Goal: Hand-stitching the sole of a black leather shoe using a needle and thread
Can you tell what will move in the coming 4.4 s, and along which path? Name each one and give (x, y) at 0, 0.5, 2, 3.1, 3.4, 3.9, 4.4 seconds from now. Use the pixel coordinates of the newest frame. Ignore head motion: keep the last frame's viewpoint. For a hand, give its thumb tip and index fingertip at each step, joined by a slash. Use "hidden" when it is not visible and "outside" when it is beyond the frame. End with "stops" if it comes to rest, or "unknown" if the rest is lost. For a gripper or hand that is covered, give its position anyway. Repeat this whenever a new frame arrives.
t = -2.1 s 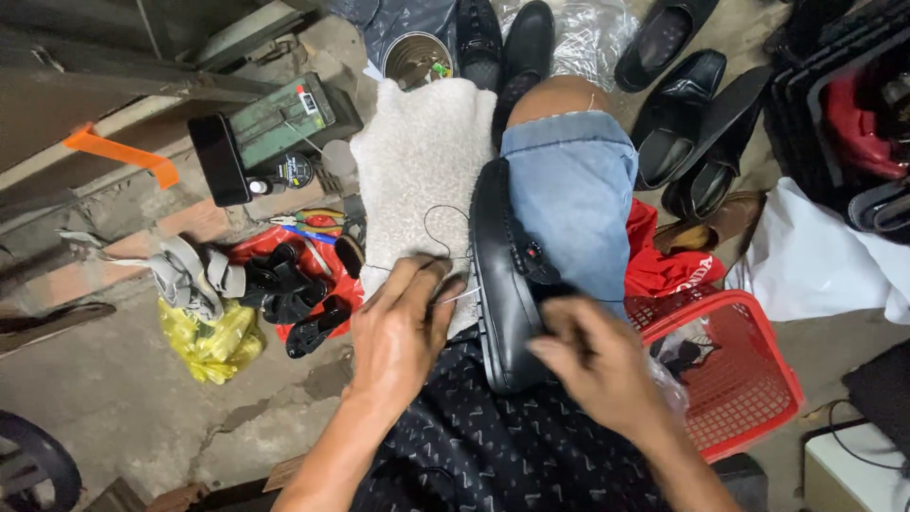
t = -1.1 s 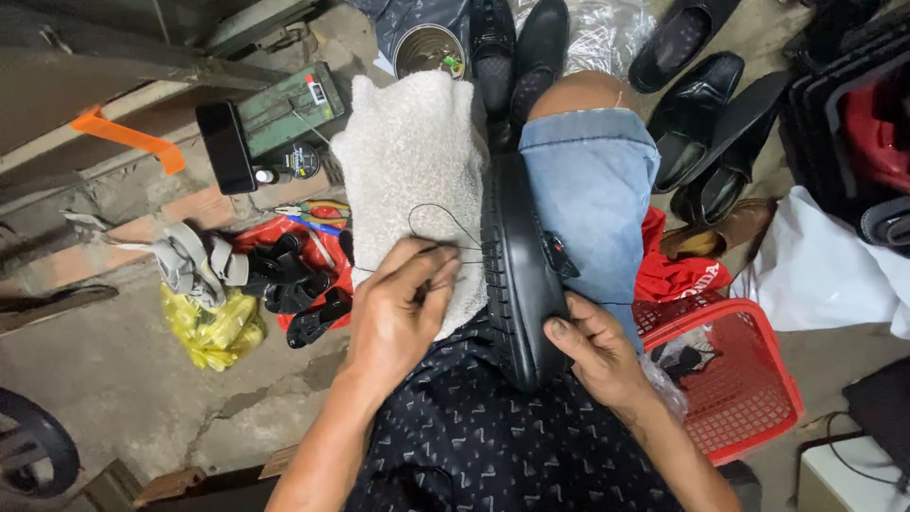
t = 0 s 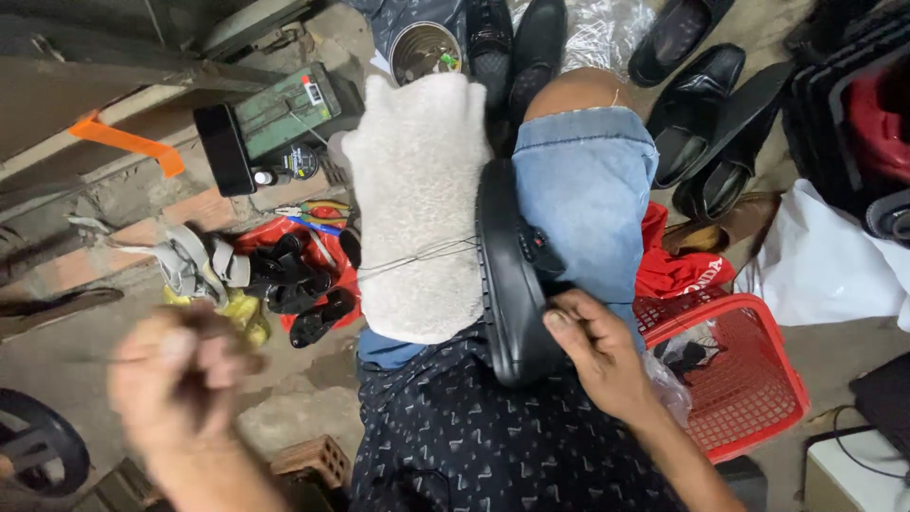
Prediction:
stitching awl needle: (114, 361) hidden (457, 301) (481, 278) (484, 271) (470, 272) (479, 267)
black thread: (424, 255) (419, 253) (466, 223) (473, 233) stops
left hand: (187, 347)/(197, 347) (100, 326)/(109, 320) (436, 283)/(467, 261) (439, 315)/(470, 279) (437, 310)/(472, 273) (414, 308)/(461, 273) (418, 304)/(471, 265)
right hand: (550, 318)/(549, 327) (656, 301)/(690, 263) (556, 329)/(579, 358) (545, 315)/(551, 278) (538, 315)/(545, 277) (510, 316)/(503, 296) (498, 318)/(509, 319)

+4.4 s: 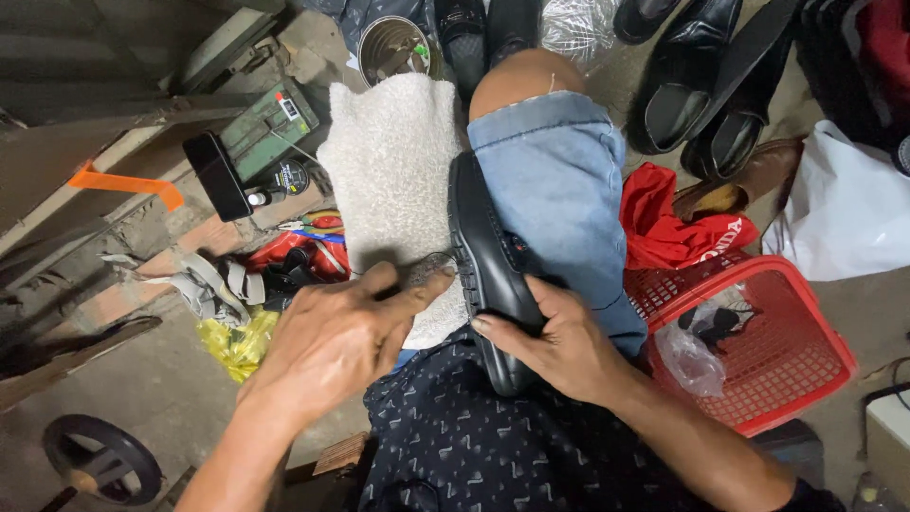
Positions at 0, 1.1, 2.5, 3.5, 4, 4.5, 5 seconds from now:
stitching awl needle: (455, 274) hidden (434, 281) (433, 275) (435, 279) (395, 284) (409, 299)
black thread: (419, 259) hidden hidden hidden hidden (407, 272) (395, 273)
left hand: (397, 319)/(446, 274) (436, 289)/(474, 270) (425, 293)/(438, 287) (411, 284)/(425, 295) (437, 289)/(437, 294) (418, 308)/(370, 313) (353, 316)/(374, 334)
right hand: (480, 325)/(493, 323) (478, 323)/(484, 313) (515, 290)/(494, 276) (480, 290)/(466, 273) (500, 301)/(479, 286) (499, 303)/(475, 282) (572, 345)/(550, 331)

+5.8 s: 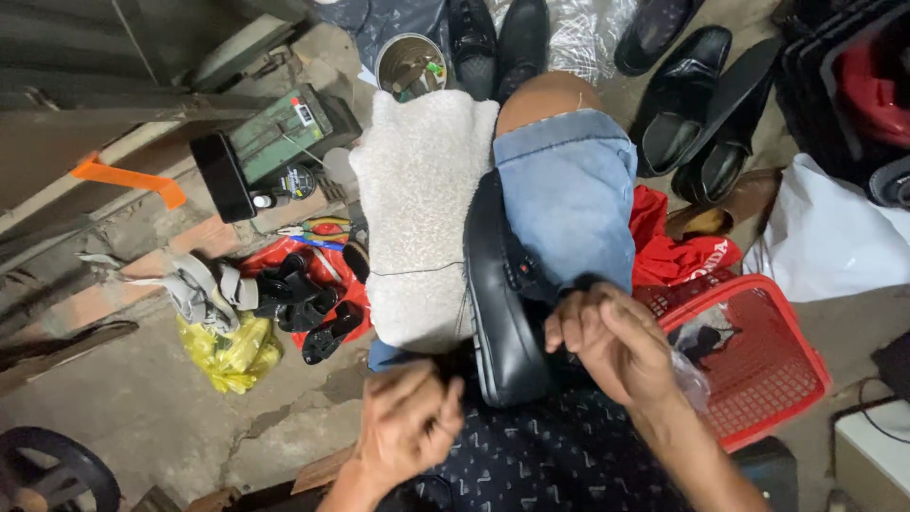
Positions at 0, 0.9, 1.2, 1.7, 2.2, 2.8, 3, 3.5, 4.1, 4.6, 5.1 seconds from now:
black leather loafer: (505, 287) (516, 284) (503, 281) (506, 278) (506, 278) (506, 278) (506, 278) (510, 269) stops
stitching awl needle: (458, 324) (473, 327) (407, 335) (415, 331) (423, 327) (442, 328) (444, 328) (441, 289) (464, 293) (484, 292) (471, 286)
black thread: (434, 270) (391, 278) (447, 281) (436, 271) (455, 270) (439, 276) (448, 272) (437, 276) (422, 283) stops
left hand: (452, 380)/(424, 416) (460, 297)/(456, 262) (412, 340)/(411, 338) (155, 358)/(171, 378) (438, 303)/(429, 256) (432, 321)/(460, 280) (438, 312)/(464, 280) (441, 304)/(447, 274) (439, 336)/(451, 293) (444, 335)/(474, 299) (424, 327)/(462, 285)
right hand: (605, 308)/(595, 338) (538, 359)/(542, 367) (546, 354)/(550, 350) (640, 292)/(652, 276) (581, 332)/(611, 364) (555, 324)/(542, 298) (550, 322)/(545, 318) (552, 336)/(562, 342) (544, 313)/(539, 290) (534, 314)/(531, 296) (492, 338)/(491, 300)

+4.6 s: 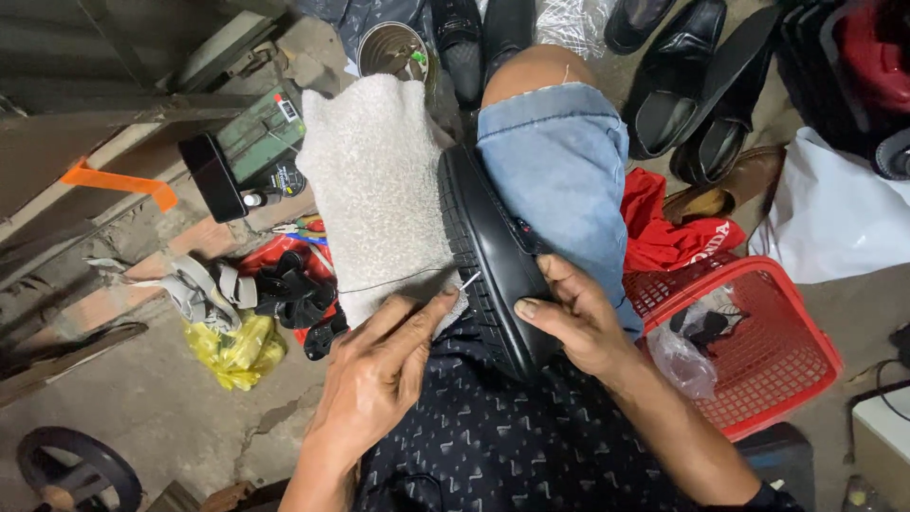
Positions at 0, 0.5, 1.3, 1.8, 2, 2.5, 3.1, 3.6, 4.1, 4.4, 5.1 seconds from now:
black leather loafer: (499, 263) (491, 264) (486, 248) (466, 265) (463, 266) (463, 266) (463, 266) (463, 266) (477, 270) stops
stitching awl needle: (462, 286) (452, 280) (430, 280) (416, 279) (406, 274) (416, 266) (415, 279) (424, 272) (433, 273) stops
left hand: (423, 330)/(451, 293) (407, 323)/(442, 279) (413, 297)/(466, 247) (406, 300)/(417, 280) (388, 291)/(400, 286) (397, 285)/(412, 273) (403, 296)/(413, 285) (412, 289)/(419, 279) (420, 284)/(432, 280) (418, 283)/(433, 281) (437, 279)/(433, 288)
right hand: (518, 305)/(516, 287) (474, 332)/(474, 293) (483, 305)/(487, 295) (513, 333)/(496, 310) (636, 271)/(640, 282) (543, 329)/(531, 313) (545, 343)/(541, 320) (568, 396)/(553, 389) (500, 286)/(480, 270) (504, 285)/(488, 267) (489, 300)/(470, 267)

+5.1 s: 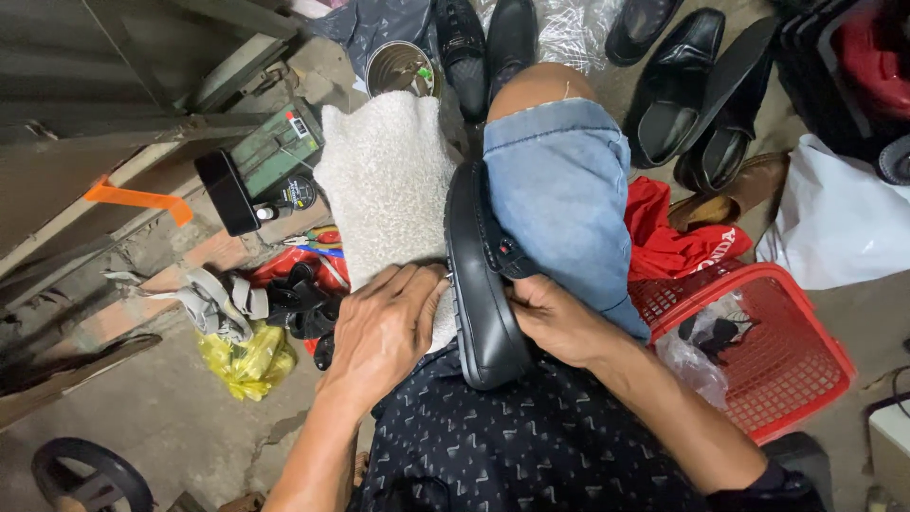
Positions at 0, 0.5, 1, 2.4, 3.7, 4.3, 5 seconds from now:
stitching awl needle: (446, 277) (415, 293) hidden (402, 338) hidden (442, 339) (429, 313)
black thread: hidden (422, 286) (423, 282) (408, 296) (397, 291) (379, 304) (404, 295)
left hand: (448, 282)/(444, 291) (438, 310)/(389, 318) (359, 304)/(383, 333) (404, 333)/(398, 350) (461, 338)/(442, 346) (444, 310)/(424, 330) (441, 296)/(441, 296)
right hand: (497, 304)/(478, 272) (501, 300)/(477, 277) (592, 337)/(564, 327) (543, 307)/(578, 343) (505, 334)/(499, 320) (527, 329)/(549, 343) (526, 313)/(522, 330)

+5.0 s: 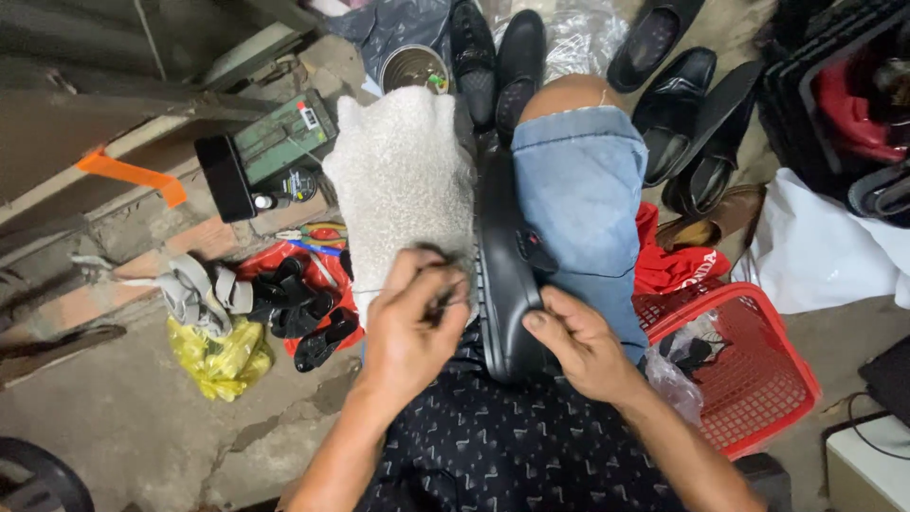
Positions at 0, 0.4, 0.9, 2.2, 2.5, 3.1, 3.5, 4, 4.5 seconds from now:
black leather loafer: (512, 263) (499, 192) (499, 201) (520, 203) (522, 218) (533, 222) (535, 223) (507, 217) (505, 214)
stitching awl needle: (449, 302) hidden hidden hidden hidden (494, 236) (540, 243) (479, 230) (472, 232)
black thread: (448, 270) (429, 206) (428, 208) (439, 210) (414, 227) stops
left hand: (462, 286)/(462, 285) (240, 337)/(236, 371) (270, 299)/(268, 303) (463, 229)/(483, 214) (477, 239)/(488, 221) (468, 292)/(473, 250) (505, 288)/(527, 250) (449, 280)/(466, 239) (431, 275)/(463, 237)
right hand: (536, 313)/(530, 329) (523, 233)/(510, 225) (535, 240)/(556, 268) (578, 247)/(570, 219) (558, 247)/(557, 239) (585, 249)/(585, 220) (579, 252)/(578, 230) (532, 237)/(534, 228) (513, 264)/(500, 240)

